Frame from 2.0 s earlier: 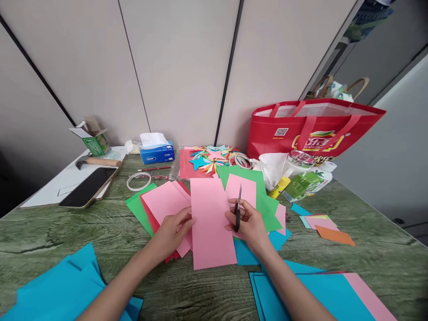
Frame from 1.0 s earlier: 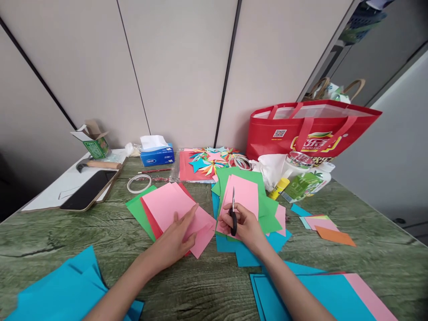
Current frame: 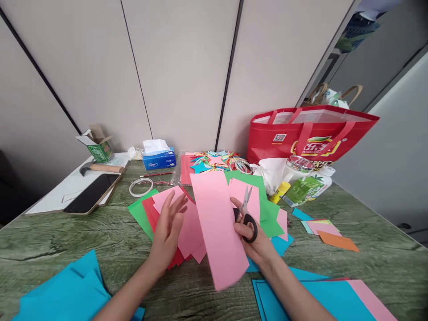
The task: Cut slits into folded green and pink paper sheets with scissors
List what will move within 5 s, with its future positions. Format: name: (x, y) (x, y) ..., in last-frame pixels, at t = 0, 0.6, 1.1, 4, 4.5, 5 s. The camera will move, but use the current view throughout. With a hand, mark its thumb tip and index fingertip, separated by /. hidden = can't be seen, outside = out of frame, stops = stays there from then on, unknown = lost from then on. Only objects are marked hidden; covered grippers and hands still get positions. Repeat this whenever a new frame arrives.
black-handled scissors: (245, 215) (241, 214) (264, 207) (249, 235) (244, 227) (249, 202)
creased pink paper sheet: (219, 226) (208, 229) (216, 202) (193, 195) (196, 197) (181, 188)
left hand: (176, 220)/(172, 196) (193, 223)/(196, 211) (186, 212)/(187, 214) (176, 207)/(177, 203) (174, 203)/(175, 205) (162, 198)/(166, 200)
right hand: (234, 224)/(232, 201) (229, 218)/(228, 205) (249, 204)/(257, 196) outside (247, 222)/(239, 214) (249, 205)/(243, 199)

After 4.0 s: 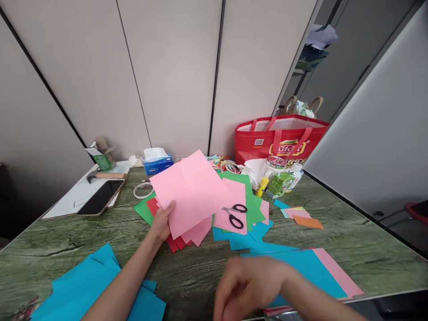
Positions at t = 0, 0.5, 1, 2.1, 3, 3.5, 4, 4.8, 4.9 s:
black-handled scissors: (233, 214) (233, 216) (235, 194) (234, 198) (207, 217) (206, 211) stops
creased pink paper sheet: (191, 192) (193, 193) (180, 187) (195, 187) (178, 170) (187, 177) stops
left hand: (177, 202)/(178, 199) (175, 199)/(177, 201) (165, 195)/(169, 197) (184, 204)/(185, 202) (177, 197)/(176, 194) (181, 200)/(182, 199) stops
right hand: outside (236, 212)/(230, 207) (236, 196)/(231, 192) (224, 200)/(229, 199) (201, 236)/(198, 221) (202, 226)/(200, 219) stops

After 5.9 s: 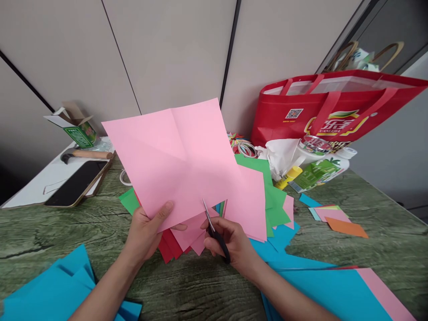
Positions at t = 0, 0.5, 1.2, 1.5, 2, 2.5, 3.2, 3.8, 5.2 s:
creased pink paper sheet: (180, 163) (185, 166) (185, 165) (185, 165) (193, 169) (192, 169) (192, 170) (197, 174) (197, 176)
left hand: (175, 205)/(176, 202) (177, 207)/(179, 204) (177, 208)/(177, 205) (176, 207)/(177, 204) (179, 211)/(182, 213) (179, 212)/(182, 214) (180, 211)/(181, 210) (184, 213)/(186, 219) (184, 216)/(187, 222)
right hand: (201, 243)/(203, 232) (202, 246)/(202, 228) (202, 242)/(202, 232) (200, 241)/(202, 232) (201, 245)/(204, 228) (204, 242)/(205, 230) (202, 239)/(205, 231) (204, 242)/(206, 227) (204, 234)/(207, 230)

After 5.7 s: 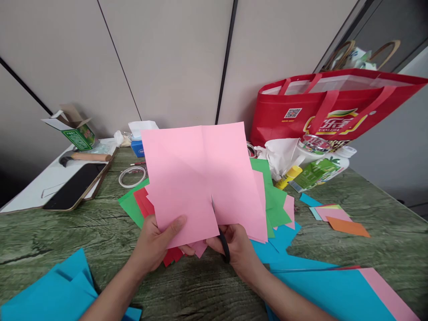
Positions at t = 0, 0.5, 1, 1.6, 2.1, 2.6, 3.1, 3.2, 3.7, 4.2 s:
black-handled scissors: (221, 233) (221, 233) (221, 231) (221, 231) (222, 229) (216, 232) (211, 235) (211, 236) (215, 233) (219, 234)
creased pink paper sheet: (203, 180) (203, 183) (203, 182) (202, 183) (202, 181) (191, 185) (179, 182) (181, 182) (192, 191) (197, 195)
left hand: (189, 220)/(192, 227) (190, 220)/(192, 227) (189, 220)/(191, 225) (189, 221)/(192, 227) (188, 223)/(190, 223) (172, 206)/(173, 201) (161, 199)/(159, 197) (163, 200)/(159, 198) (175, 208)/(170, 209) (179, 211)/(173, 212)
right hand: (203, 241)/(202, 223) (204, 241)/(204, 228) (202, 239)/(211, 240) (205, 236)/(213, 242) (206, 238)/(217, 248) (200, 245)/(212, 247) (208, 254)/(202, 219) (208, 254)/(201, 211) (205, 250)/(204, 210) (204, 252)/(201, 230)

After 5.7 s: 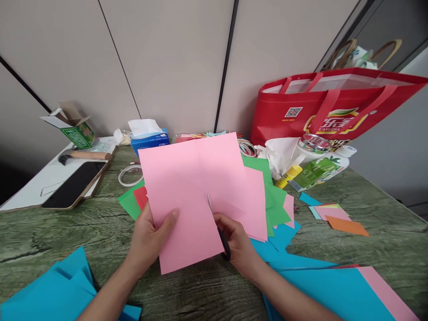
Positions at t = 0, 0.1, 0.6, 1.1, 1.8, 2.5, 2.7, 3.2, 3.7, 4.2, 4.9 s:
creased pink paper sheet: (197, 193) (197, 193) (192, 200) (195, 204) (196, 204) (199, 205) (199, 204) (199, 204) (206, 206) stops
left hand: (178, 212)/(171, 200) (178, 212)/(171, 199) (179, 209)/(173, 201) (181, 211)/(176, 203) (182, 211)/(177, 203) (184, 214)/(179, 206) (185, 214)/(179, 205) (185, 214)/(180, 204) (188, 216)/(183, 207) stops
right hand: (204, 247)/(203, 226) (204, 248)/(202, 225) (203, 248)/(201, 226) (203, 247)/(203, 223) (204, 246)/(203, 223) (207, 240)/(206, 221) (206, 240)/(206, 222) (206, 241)/(205, 222) (208, 235)/(208, 218) (207, 237)/(208, 220) (206, 239)/(209, 219)

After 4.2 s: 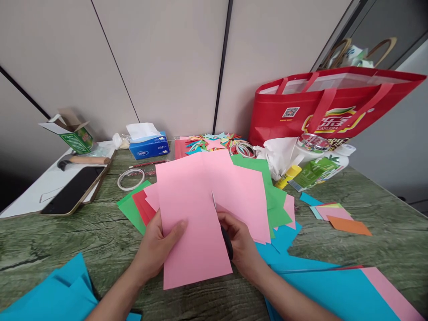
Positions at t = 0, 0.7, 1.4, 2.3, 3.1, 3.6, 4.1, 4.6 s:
black-handled scissors: (225, 234) (226, 233) (223, 234) (216, 234) (218, 241) (218, 241) (220, 241) (223, 230)
creased pink paper sheet: (205, 209) (205, 208) (203, 212) (164, 192) (164, 195) (165, 195) (167, 196) (149, 189)
left hand: (186, 221)/(182, 211) (187, 221)/(183, 212) (185, 217)/(184, 221) (161, 203)/(160, 204) (163, 209)/(161, 217) (163, 209)/(160, 225) (165, 209)/(163, 219) (154, 206)/(162, 202)
right hand: (206, 241)/(207, 223) (205, 243)/(208, 223) (206, 240)/(205, 218) (203, 253)/(202, 237) (200, 257)/(203, 239) (201, 254)/(201, 237) (201, 254)/(205, 240) (211, 242)/(212, 219)

